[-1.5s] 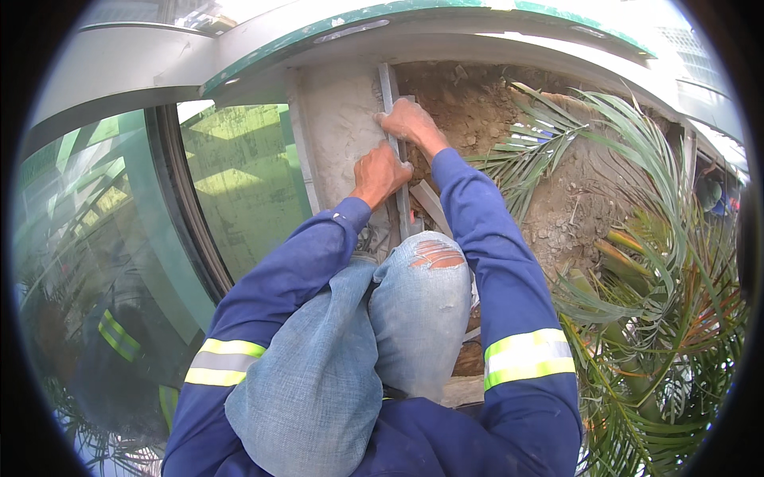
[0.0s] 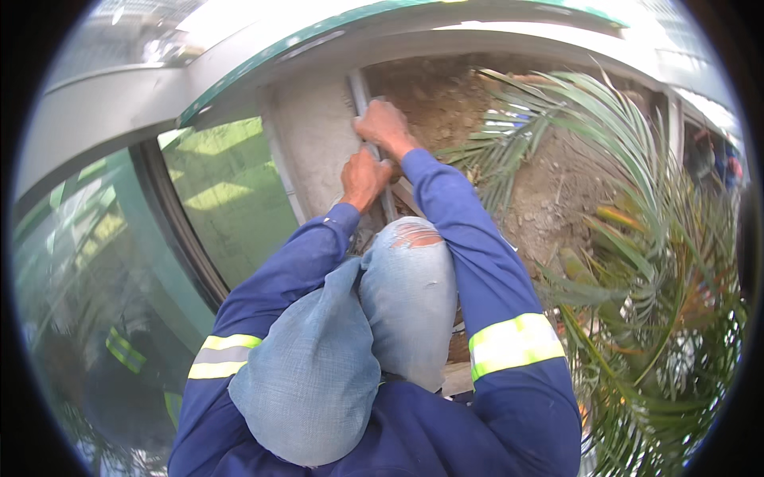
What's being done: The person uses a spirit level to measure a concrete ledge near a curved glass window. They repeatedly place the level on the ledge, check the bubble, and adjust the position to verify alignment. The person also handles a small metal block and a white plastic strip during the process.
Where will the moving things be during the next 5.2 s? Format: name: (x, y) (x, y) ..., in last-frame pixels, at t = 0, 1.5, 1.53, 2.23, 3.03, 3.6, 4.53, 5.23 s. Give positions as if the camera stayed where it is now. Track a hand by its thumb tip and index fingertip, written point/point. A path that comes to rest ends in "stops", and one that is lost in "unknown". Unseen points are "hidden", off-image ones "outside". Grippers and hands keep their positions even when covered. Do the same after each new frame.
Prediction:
green spirit level: (400, 5) (400, 5) (400, 5) (375, 6) (365, 92) (374, 90) (390, 86) (391, 91)
left hand: (382, 165)/(367, 161) (386, 169)/(366, 159) (385, 170)/(365, 158) (284, 68)/(267, 53) (260, 138)/(252, 129) (246, 140)/(241, 134) (243, 144)/(237, 136) (242, 150)/(235, 142)
right hand: (357, 124)/(366, 121) (352, 144)/(379, 132) (352, 144)/(379, 132) (490, 5)/outside (471, 82)/(459, 71) (469, 83)/(457, 70) (466, 82)/(453, 68) (489, 132)/(511, 129)

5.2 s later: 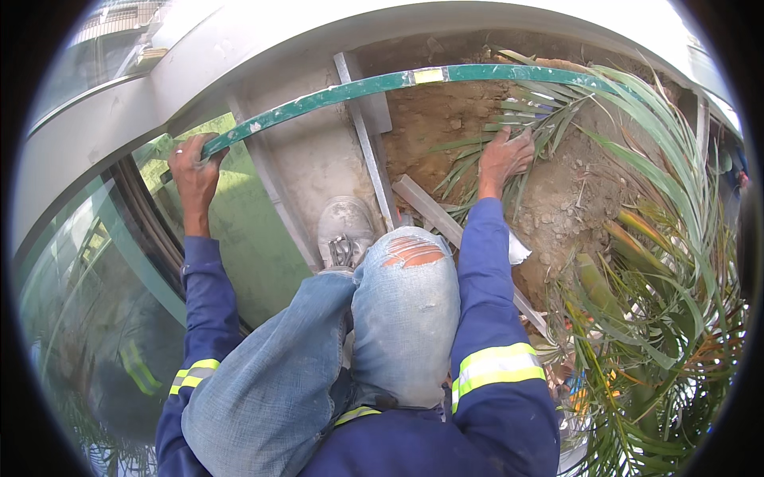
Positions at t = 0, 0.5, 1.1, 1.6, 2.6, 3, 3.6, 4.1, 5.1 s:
right hand: (506, 129)/(532, 129) (495, 130)/(528, 131) (331, 184)/(364, 187) (326, 168)/(352, 169) (319, 173)/(347, 175) (325, 159)/(349, 162) (326, 154)/(349, 155) (318, 171)/(346, 170) (478, 75)/(468, 60)

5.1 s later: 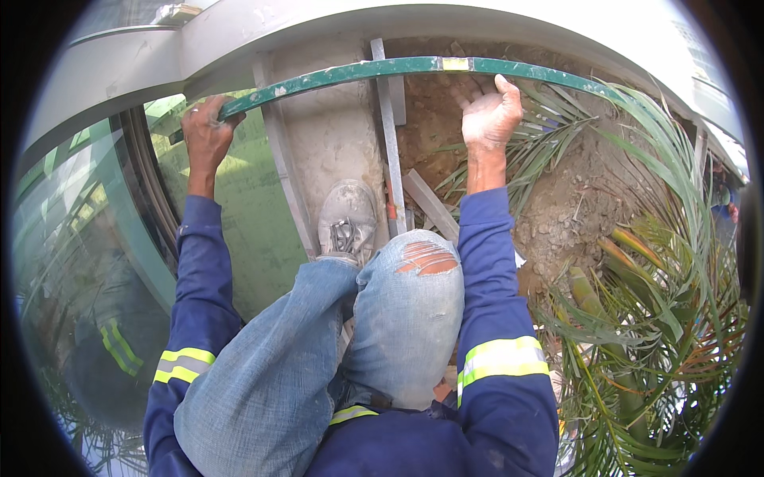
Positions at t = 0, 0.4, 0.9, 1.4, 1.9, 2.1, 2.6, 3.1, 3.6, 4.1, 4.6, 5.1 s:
green spirit level: (415, 64) (417, 61) outside outside outside outside stops
aluminium straightedge bar: (390, 141) (390, 141) (390, 141) (390, 141) (390, 141) (390, 141) (365, 92) (376, 130) (382, 136) stops
left hand: (240, 113)/(233, 104) (242, 114)/(235, 106) (232, 51)/(221, 41) (264, 23)/(271, 8) (253, 9)/outside (363, 46)/(318, 44) (376, 71)/(356, 71) (380, 95)/(364, 91) (379, 102)/(363, 90) (379, 105)/(363, 94) (382, 103)/(367, 90) (374, 104)/(358, 91)
right hand: (499, 79)/(490, 66) (502, 76)/(492, 60) outside outside/(564, 6) (467, 98)/(461, 102) (385, 147)/(404, 134) (348, 129)/(361, 116) (375, 153)/(383, 143) (429, 74)/(418, 76) (413, 68)/(408, 74) (414, 72)/(403, 81) (431, 71)/(447, 63)

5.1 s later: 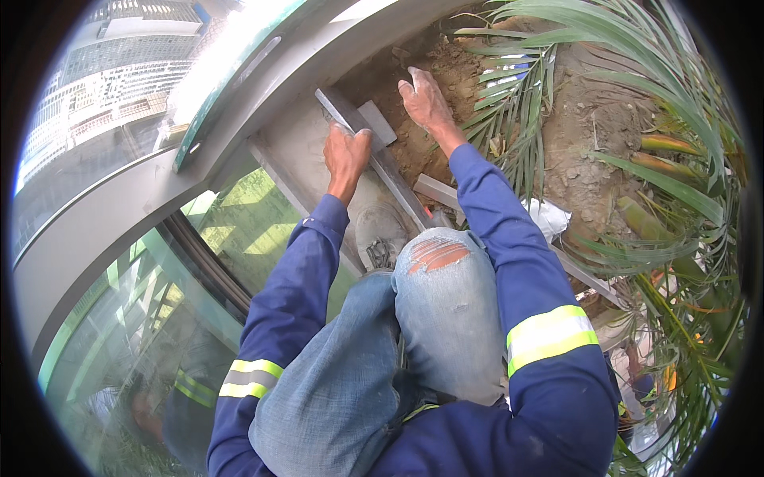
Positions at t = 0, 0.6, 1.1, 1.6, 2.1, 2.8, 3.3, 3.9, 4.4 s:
aluminium straightedge bar: (382, 161) (376, 164) (384, 164) (382, 163) (383, 163) (395, 168) stops
left hand: (364, 135)/(348, 129) (357, 135)/(346, 128) (368, 135)/(353, 130) (365, 135)/(351, 129) (372, 132)/(347, 128) (416, 171)/(379, 159) (417, 162)/(383, 153) (414, 171)/(390, 163) (410, 177)/(381, 164)
right hand: (396, 83)/(408, 69) (372, 115)/(384, 104) (371, 120)/(383, 116) (378, 91)/(387, 97) (393, 104)/(401, 99) (368, 147)/(392, 138) (373, 143)/(394, 140) (371, 146)/(392, 142) (364, 145)/(396, 139)

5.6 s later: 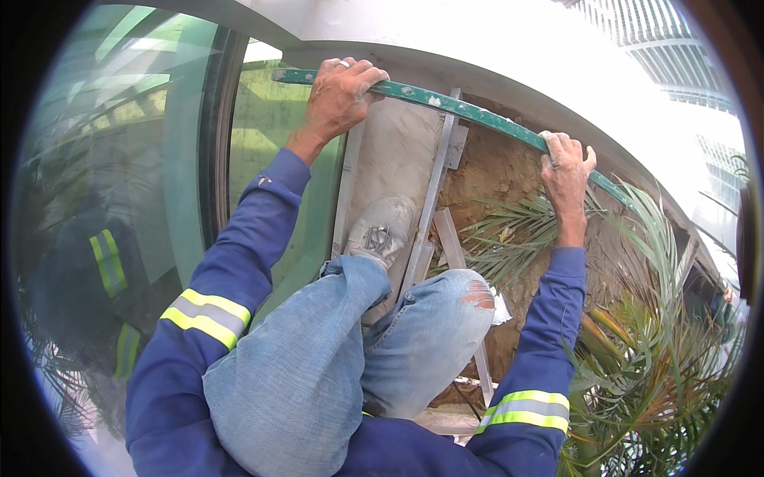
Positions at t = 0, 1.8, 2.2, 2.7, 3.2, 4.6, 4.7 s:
green spirit level: (483, 117) (509, 141) (508, 139) (502, 136) (509, 139) (499, 135) (501, 134)
left hand: (381, 92)/(383, 79) (343, 103)/(347, 88) stops
right hand: (550, 154)/(544, 134) (531, 239)/(533, 235) (527, 197)/(524, 193) (461, 163)/(469, 168) (426, 115)/(426, 101) (477, 207)/(481, 203) (471, 217)/(475, 212)

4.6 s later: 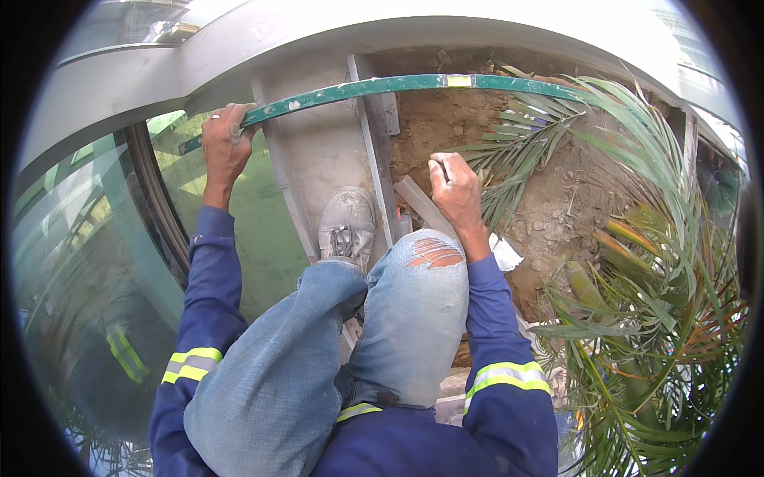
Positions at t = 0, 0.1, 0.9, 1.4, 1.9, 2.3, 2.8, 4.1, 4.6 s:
green spirit level: (415, 82) (419, 80) outside outside outside outside outside stops
left hand: (258, 122)/(253, 109) (260, 121)/(254, 109) (251, 54)/(240, 43) (251, 51)/(250, 33) (286, 22)/(280, 5) (285, 19)/outside (293, 54)/(278, 44) (365, 146)/(384, 125) (390, 156)/(373, 144)
right hand: (430, 165)/(432, 159) (431, 176)/(435, 169) outside/(504, 2) (414, 119)/(426, 109) (370, 184)/(397, 152) (371, 179)/(390, 163) (372, 181)/(385, 166) (370, 194)/(383, 173) (367, 199)/(383, 170)

